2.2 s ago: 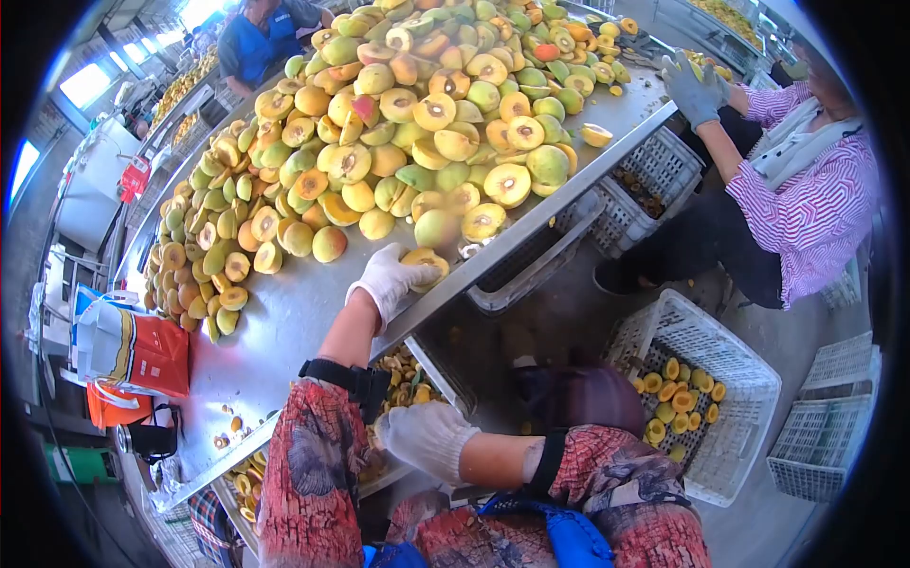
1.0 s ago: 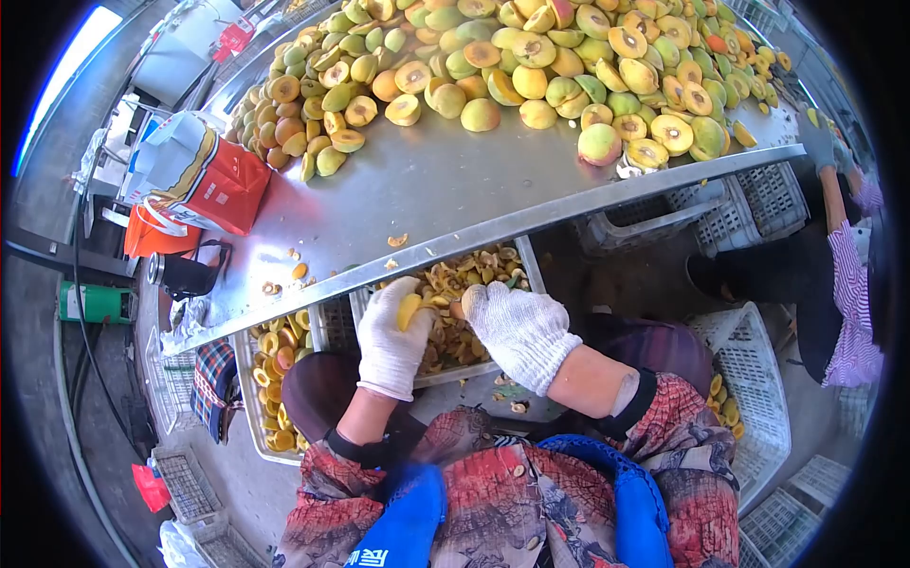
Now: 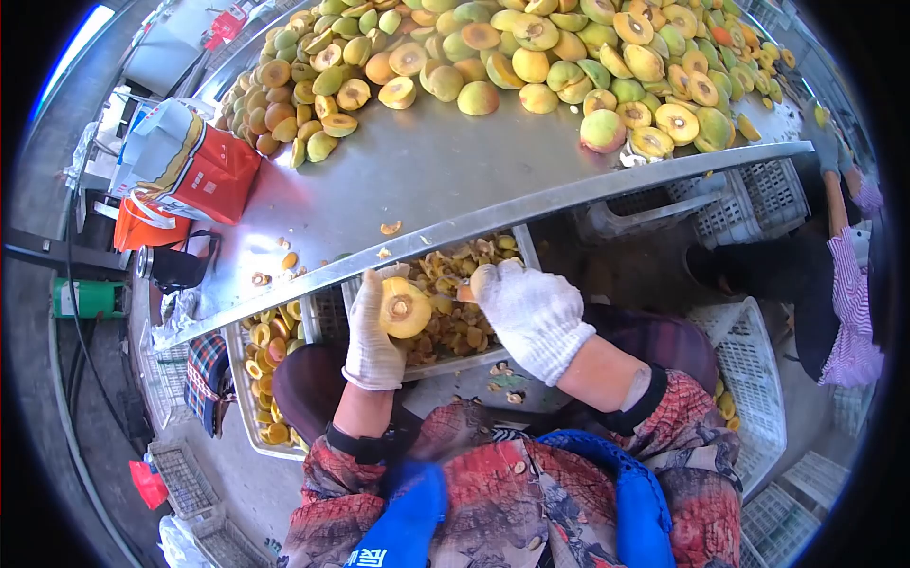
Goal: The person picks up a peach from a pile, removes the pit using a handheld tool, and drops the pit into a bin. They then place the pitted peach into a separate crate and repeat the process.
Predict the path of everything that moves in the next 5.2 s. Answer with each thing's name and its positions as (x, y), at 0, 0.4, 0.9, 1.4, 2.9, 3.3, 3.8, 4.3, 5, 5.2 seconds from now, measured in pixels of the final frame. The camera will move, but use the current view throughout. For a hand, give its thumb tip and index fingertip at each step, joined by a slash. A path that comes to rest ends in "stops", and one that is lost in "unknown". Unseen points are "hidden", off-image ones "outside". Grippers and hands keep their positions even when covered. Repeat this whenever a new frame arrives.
pitting tool with wooden handle: (464, 294) (444, 317) (441, 322) (443, 337) (440, 355) (433, 353) (436, 352) (433, 356) (430, 337) (431, 321)
yellow-green peach half: (402, 308) (408, 305) (418, 308) (426, 313) (404, 316) (403, 306) (408, 307) (418, 305) (414, 305) (407, 299)
left hand: (371, 273)/(405, 271) (355, 275)/(404, 268) (375, 280)/(407, 273) (396, 282)/(420, 276) (429, 307)/(435, 294) (437, 304)/(444, 294) (442, 302)/(446, 288) (454, 311)/(457, 299) (366, 263)/(423, 268) (371, 256)/(415, 264)
right hand: (483, 298)/(498, 289) (444, 348)/(440, 317) (439, 355)/(429, 320) (435, 365)/(434, 339) (424, 392)/(426, 360) (418, 392)/(420, 379) (422, 390)/(421, 371) (416, 398)/(424, 392) (425, 370)/(436, 340) (446, 349)/(437, 320)

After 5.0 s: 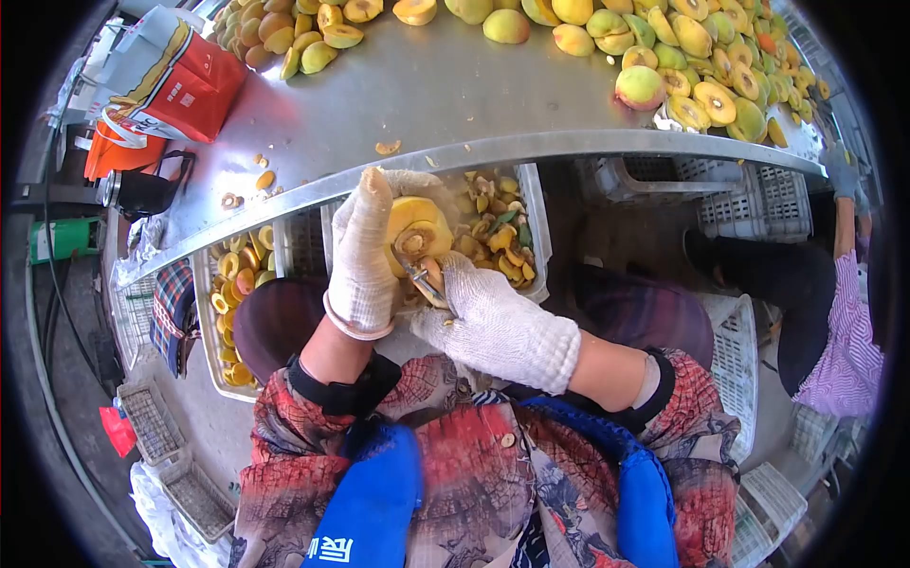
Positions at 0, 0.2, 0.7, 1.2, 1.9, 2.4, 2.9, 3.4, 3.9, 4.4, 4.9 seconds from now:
pitting tool with wooden handle: (427, 278) (429, 259) (451, 246) (473, 242) (496, 213) (506, 188) (565, 170) (568, 173) (531, 204) (513, 224) (497, 245)
red-blushed peach half: (506, 27) (506, 27) (506, 27) (506, 27) (458, 61) (443, 141) (510, 189) (533, 211) (507, 170) (507, 189) (517, 200)
left hand: (363, 173)/(431, 191) (370, 166)/(421, 185) (216, 244)/(206, 235) (472, 44)/(469, 3) (470, 68)/(461, 46) (399, 82)/(461, 87) (501, 144)/(532, 134) (551, 136)/(572, 148) (484, 112)/(523, 105) (476, 128)/(523, 136) (515, 162)/(530, 157)
right hand: (418, 318)/(432, 282) (443, 294)/(436, 258) (474, 255)/(464, 224) (495, 258)/(493, 252) (511, 229)/(507, 219) (490, 229)/(505, 189) (563, 186)/(565, 160) (577, 183)/(577, 171) (521, 235)/(528, 199) (503, 273)/(505, 212) (487, 289)/(483, 245)

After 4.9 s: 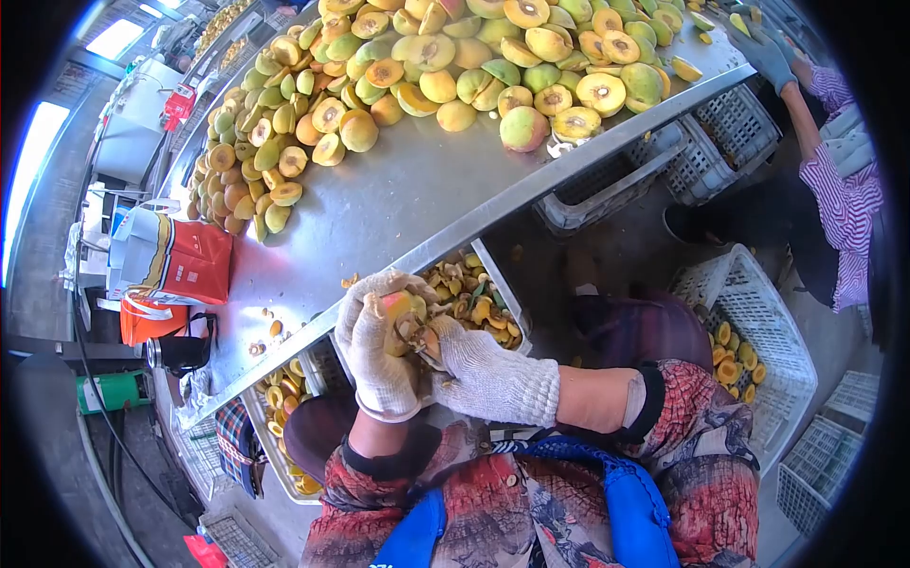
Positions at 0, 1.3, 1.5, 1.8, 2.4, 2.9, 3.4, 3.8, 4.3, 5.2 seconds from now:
pitting tool with wooden handle: (425, 341) (419, 370) (419, 363) (415, 357) (426, 346) (423, 329) (422, 354) (411, 336) (397, 334) (424, 303)
red-blushed peach half: (402, 315) (387, 315) (404, 320) (395, 318) (393, 311) (335, 321) hidden hidden hidden hidden
yellow peach half: (286, 193) (286, 193) (286, 193) (286, 193) (286, 193) (286, 193) (286, 193) (288, 190) (318, 233) (396, 300)
left hand: (371, 304)/(399, 282) (423, 325)/(433, 313) (398, 308)/(425, 298) (391, 301)/(415, 296) (379, 293)/(406, 284) (315, 296)/(332, 289) (248, 263)/(227, 246) (289, 190)/(278, 192) (326, 222)/(312, 208) (357, 279)/(373, 263)
right hand: (426, 375)/(416, 344) (407, 417)/(417, 419) (408, 409)/(416, 405) (410, 399)/(410, 383) (433, 368)/(420, 344) (441, 334)/(434, 305) (435, 356)/(440, 344) (418, 355)/(414, 348) (395, 354)/(396, 339) (432, 338)/(417, 301)

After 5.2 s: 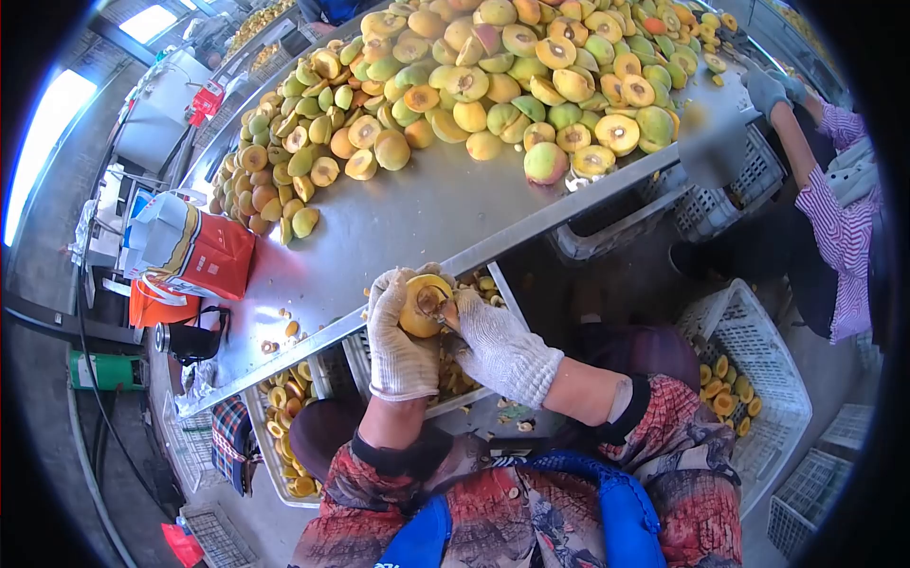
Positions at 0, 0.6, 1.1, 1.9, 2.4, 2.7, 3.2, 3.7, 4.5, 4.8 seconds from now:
pitting tool with wooden handle: (448, 312) (447, 350) (439, 341) (445, 353) (447, 362) (449, 369) (443, 367) stops
yellow peach half: (425, 305) (435, 328) (426, 323) (443, 326) (450, 338) (450, 344) (447, 343) (436, 337) stops
left hand: (392, 283)/(407, 271) (407, 304)/(431, 301) (401, 293)/(420, 290) (433, 303)/(441, 302) (457, 325)/(461, 320) (445, 327)/(457, 327) (447, 322)/(457, 322) (424, 313)/(437, 314) (431, 311)/(442, 311) (423, 316)/(437, 312)
right hand: (452, 345)/(441, 310) (446, 382)/(439, 346) (444, 361)/(440, 338) (442, 383)/(444, 355) (437, 400)/(432, 394) (443, 401)/(443, 399) (437, 397)/(432, 399) (432, 397)/(439, 378) (425, 400)/(427, 389) (429, 401)/(427, 398)

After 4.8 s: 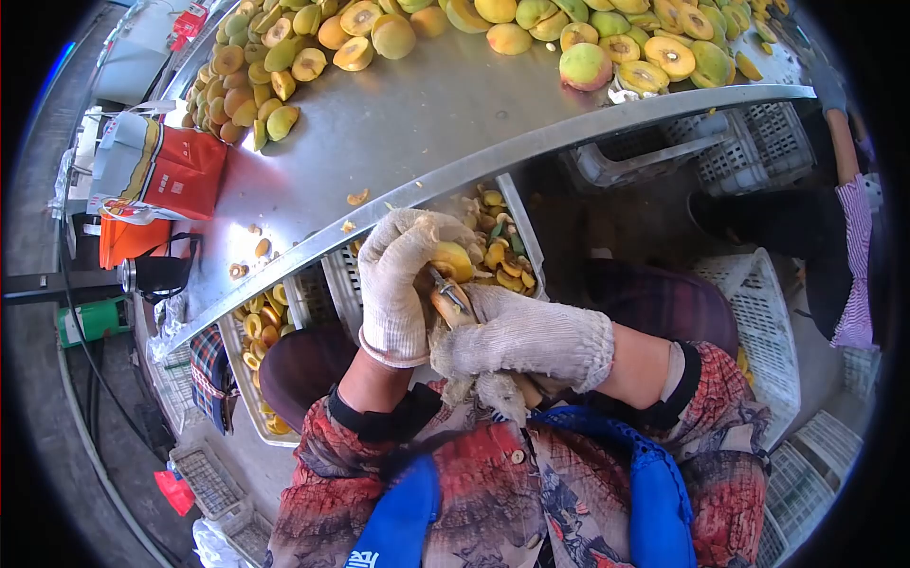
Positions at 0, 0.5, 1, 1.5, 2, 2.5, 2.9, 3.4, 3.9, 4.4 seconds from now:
pitting tool with wooden handle: (451, 301) (445, 290) (451, 291) (442, 265) (398, 286) (415, 276) (456, 246) (404, 258) (361, 219) (390, 228)
yellow peach half: (449, 263) (434, 258) (448, 260) (417, 252) (384, 300) hidden hidden hidden hidden hidden
green-skinned peach half: (282, 122) (282, 122) (282, 122) (282, 122) (282, 122) (282, 122) (282, 122) (292, 133) (317, 200) (353, 212)
left hand: (428, 231)/(448, 226) (417, 221)/(438, 218) (438, 244)/(457, 226) (394, 215)/(412, 207) (362, 242)/(388, 242) (210, 340)/(203, 333) (251, 146)/(236, 130) (295, 132)/(282, 118) (255, 170)/(308, 154) (302, 186)/(336, 169)
right hand: (435, 358)/(429, 348) (451, 320)/(450, 293) (462, 315)/(448, 290) (465, 269)/(471, 255) (424, 261)/(418, 249) (430, 276)/(446, 259) (475, 258)/(483, 256) (410, 271)/(415, 257) (355, 254)/(360, 220) (398, 274)/(389, 231)

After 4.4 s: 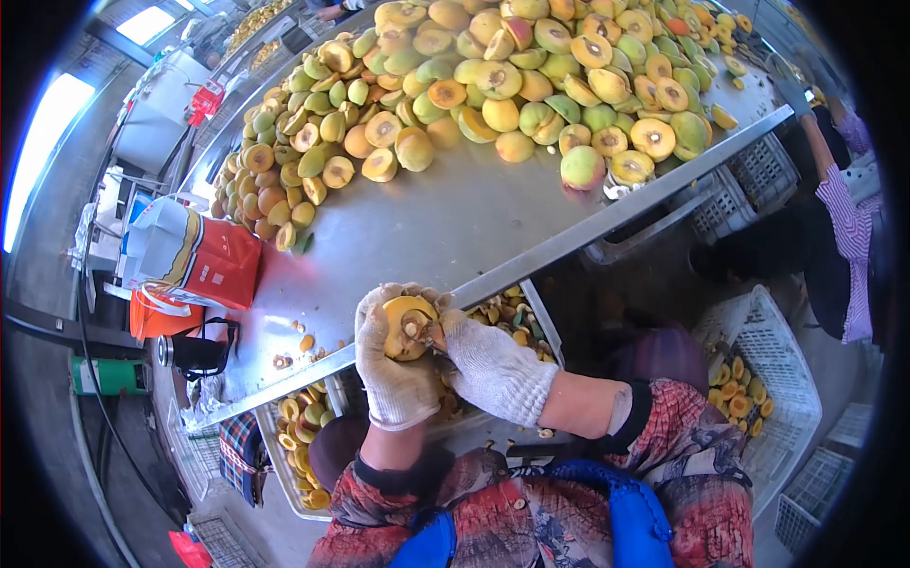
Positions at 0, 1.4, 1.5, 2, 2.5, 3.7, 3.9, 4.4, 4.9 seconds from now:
pitting tool with wooden handle: (435, 335) (459, 355) (459, 362) (458, 386) (461, 394) (474, 403) (473, 411) (470, 408) (453, 369)
green-skinned peach half: (408, 327) (435, 348) (437, 352) (443, 364) (441, 353) (451, 352) (446, 365) (457, 371) (438, 353)
left hand: (370, 311)/(394, 294) (399, 334)/(428, 314) (408, 339)/(428, 318) (432, 354)/(442, 333) (461, 351)/(465, 342) (480, 360)/(484, 344) (481, 378)/(484, 362) (460, 367)/(471, 354) (419, 332)/(438, 323)
right hand: (444, 372)/(434, 337) (458, 366)/(457, 355) (459, 377)/(458, 367) (460, 420)/(456, 385) (458, 430)/(453, 410) (468, 446)/(462, 438) (459, 450)/(456, 433) (463, 449)/(466, 436) (473, 384)/(464, 364)

